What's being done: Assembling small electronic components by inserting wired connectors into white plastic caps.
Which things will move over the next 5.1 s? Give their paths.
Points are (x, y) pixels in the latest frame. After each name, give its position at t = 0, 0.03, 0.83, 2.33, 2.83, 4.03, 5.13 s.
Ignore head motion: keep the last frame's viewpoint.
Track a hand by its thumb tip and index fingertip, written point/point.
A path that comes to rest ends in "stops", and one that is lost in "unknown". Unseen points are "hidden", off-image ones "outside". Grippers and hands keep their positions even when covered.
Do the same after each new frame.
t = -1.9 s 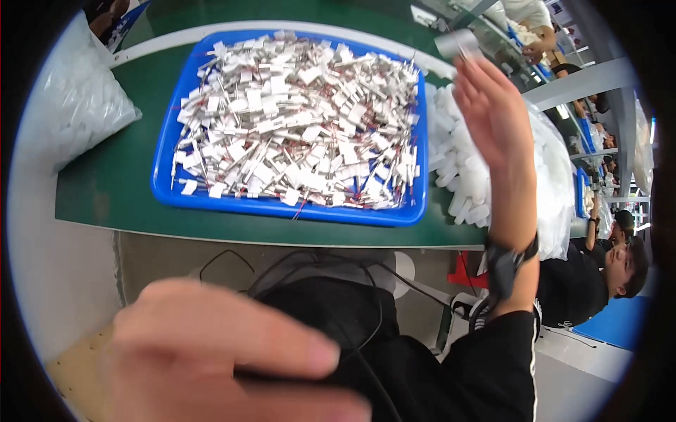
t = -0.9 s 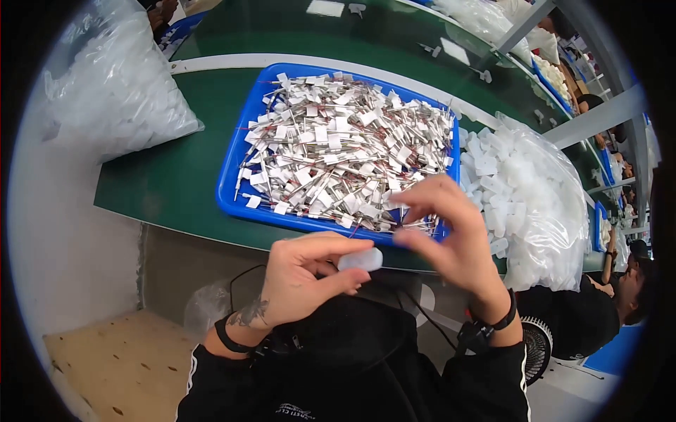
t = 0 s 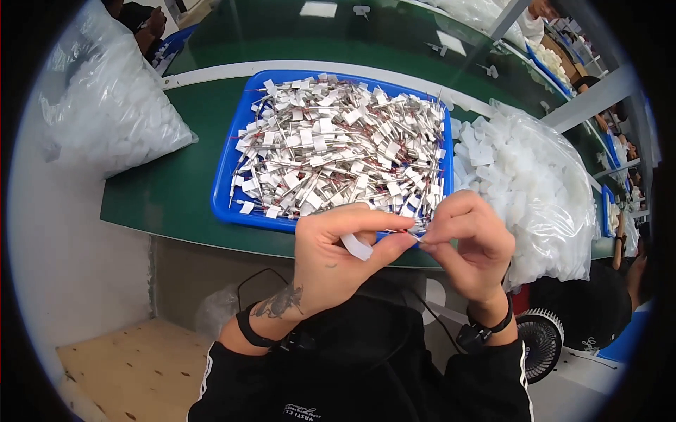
white plastic cap: (356, 247) (360, 248) (332, 258) (401, 262) (381, 261) (391, 271) (422, 284)
wired metal connector with white tab: (416, 236) (418, 242) (425, 260) (440, 246) (416, 280) (409, 278) (422, 292)
left hand: (402, 241)/(405, 221) (400, 240)/(404, 225) (370, 262)/(377, 233) (395, 275)/(395, 234) (371, 267)/(380, 237) (387, 275)/(388, 257) (415, 312)/(418, 270)
right hand: (426, 241)/(432, 227) (421, 249)/(427, 233) (434, 264)/(433, 253) (432, 250)/(433, 239) (418, 284)/(423, 271) (415, 284)/(420, 275) (421, 294)/(425, 285)

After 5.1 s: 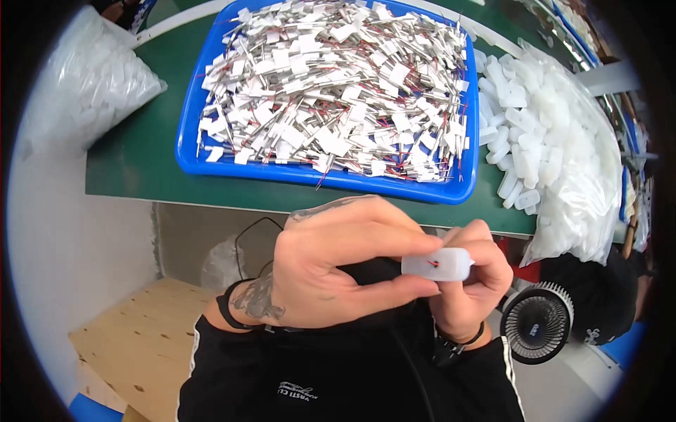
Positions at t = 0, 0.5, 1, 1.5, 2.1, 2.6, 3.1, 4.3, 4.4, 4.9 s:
white plastic cap: (437, 265) (428, 262) outside outside outside outside outside hidden hidden hidden
wired metal connector with white tab: (435, 264) (449, 264) (503, 3) hidden hidden hidden hidden hidden hidden hidden
white plastic cap: hidden hidden hidden hidden (354, 175) (315, 156) (341, 195) (323, 267) (320, 271) (397, 224)
wired metal connector with white tab: hidden hidden hidden hidden hidden (435, 121) (440, 211) (445, 254) (441, 253) (475, 241)
left hand: (424, 291)/(433, 236) (429, 284)/(449, 252) outside (160, 227)/(129, 168) (350, 206)/(358, 170) (352, 176)/(351, 126) (423, 222)/(425, 197) (397, 248)/(403, 225) (396, 247)/(394, 226) (399, 239)/(402, 192)
right hand: (432, 264)/(440, 253) (446, 267)/(450, 247) (525, 30)/(524, 18) (514, 82)/(505, 59) (402, 94)/(405, 57) (453, 124)/(451, 116) (406, 238)/(417, 179) (449, 258)/(447, 239) (448, 255)/(445, 235) (462, 246)/(461, 229)

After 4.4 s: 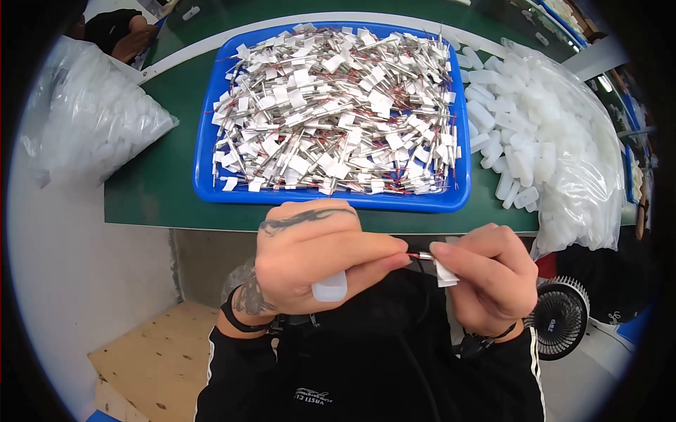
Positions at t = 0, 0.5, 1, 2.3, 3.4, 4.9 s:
white plastic cap: (330, 286) (394, 240) (367, 223) (380, 251) (454, 280) hidden
wired metal connector with white tab: (437, 262) (471, 248) (455, 250) (408, 262) hidden hidden
left hand: (396, 260)/(391, 242) (399, 253)/(394, 212) (365, 236)/(371, 194) (385, 273)/(383, 233) (427, 292)/(441, 258) (332, 206)/(348, 151)
right hand: (447, 263)/(439, 246) (459, 254)/(457, 238) (447, 248)/(452, 233) (423, 263)/(418, 248) (439, 285)/(446, 272) (404, 162)/(396, 122)

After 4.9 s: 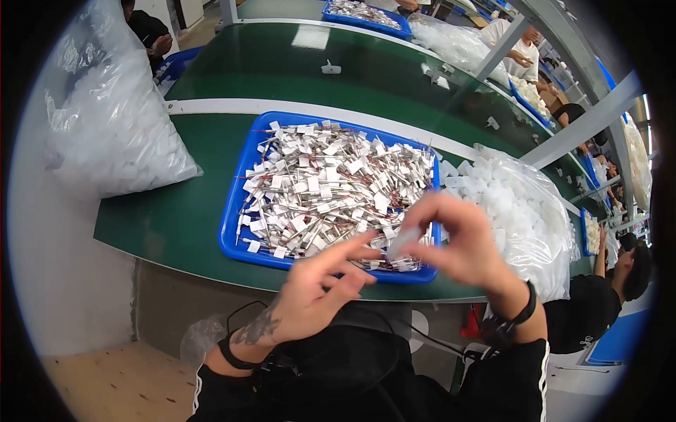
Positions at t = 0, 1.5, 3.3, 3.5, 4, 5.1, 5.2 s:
white plastic cap: (404, 244) (401, 302) (387, 286) (390, 293) (396, 302) (436, 311) (435, 313)
wired metal connector with white tab: hidden (433, 314) (446, 295) (430, 310) (418, 310) (433, 310) (445, 309)
left hand: (361, 273)/(367, 236) (416, 318)/(414, 310) (388, 304)/(390, 269) (383, 312)/(389, 276) (384, 322)/(397, 289) (412, 332)/(419, 309) (415, 333)/(418, 311)
right hand: (406, 247)/(406, 221) (433, 314)/(430, 302) (432, 298)/(435, 289) (426, 308)/(429, 299) (414, 312)/(417, 302) (425, 321)/(435, 311) (429, 325)/(434, 312)

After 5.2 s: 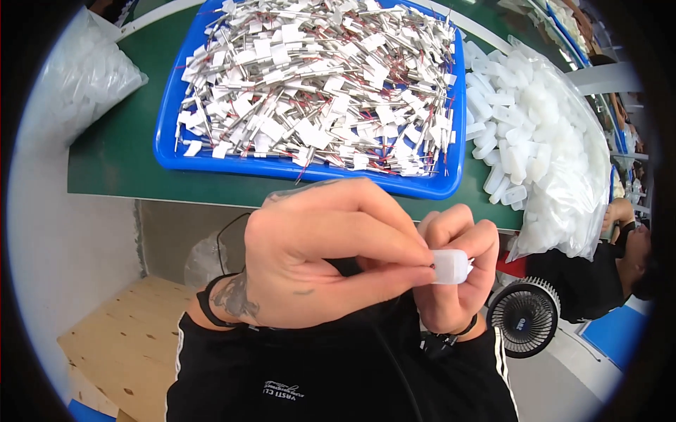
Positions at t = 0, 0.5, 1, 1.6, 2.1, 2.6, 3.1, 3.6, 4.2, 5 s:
white plastic cap: (449, 267) (427, 260) (506, 27) outside outside outside outside outside outside hidden
wired metal connector with white tab: (468, 265) (427, 259) (499, 34) outside outside outside outside hidden hidden hidden
white plastic cap: hidden hidden hidden hidden hidden (275, 167) (233, 185) (299, 251) (350, 208) (335, 218)
wired metal connector with white tab: hidden hidden hidden hidden hidden hidden (350, 133) (397, 226) (428, 229) (401, 237)
left hand: (412, 289)/(419, 253) (429, 277)/(444, 239) (326, 377)/(247, 266) (268, 208)/(254, 173) (361, 221)/(376, 199) (288, 182)/(287, 152) (290, 184)/(279, 122) (361, 222)/(365, 202) (360, 225)/(357, 158) (340, 247)/(344, 186)
right hand: (436, 274)/(446, 253) (439, 268)/(450, 247) (516, 56)/(503, 55) (508, 85)/(508, 80) (491, 95)/(490, 81) (367, 108)/(361, 83) (405, 138)/(383, 111) (412, 221)/(397, 204) (421, 232)/(414, 220) (407, 234)/(402, 220)

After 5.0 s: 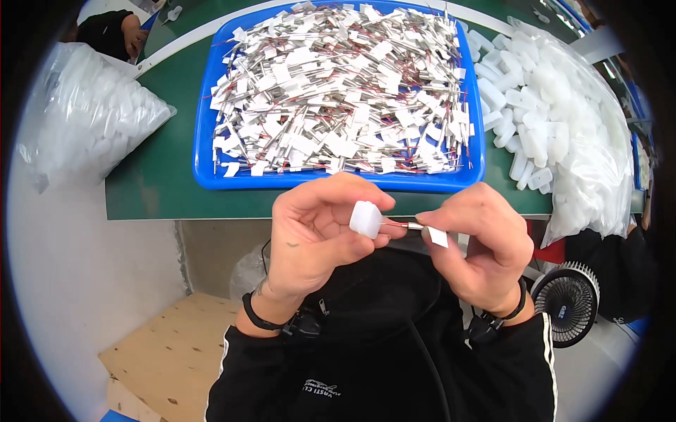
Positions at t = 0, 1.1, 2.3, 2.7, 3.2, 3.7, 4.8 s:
white plastic cap: (365, 219) (382, 243) (453, 246) (491, 20) outside stops
wired metal connector with white tab: (428, 231) (414, 248) (453, 248) (490, 26) outside stops
white plastic cap: hidden hidden hidden hidden hidden (415, 127) (361, 184)
left hand: (371, 244)/(371, 190) (389, 260)/(388, 221) (455, 274)/(456, 219) (403, 253)/(383, 188) unknown
right hand: (436, 228)/(428, 215) (426, 245)/(426, 228) (467, 253)/(467, 238) (510, 48)/(499, 51) (478, 45)/(467, 24) (428, 103)/(422, 70) (410, 232)/(410, 159)

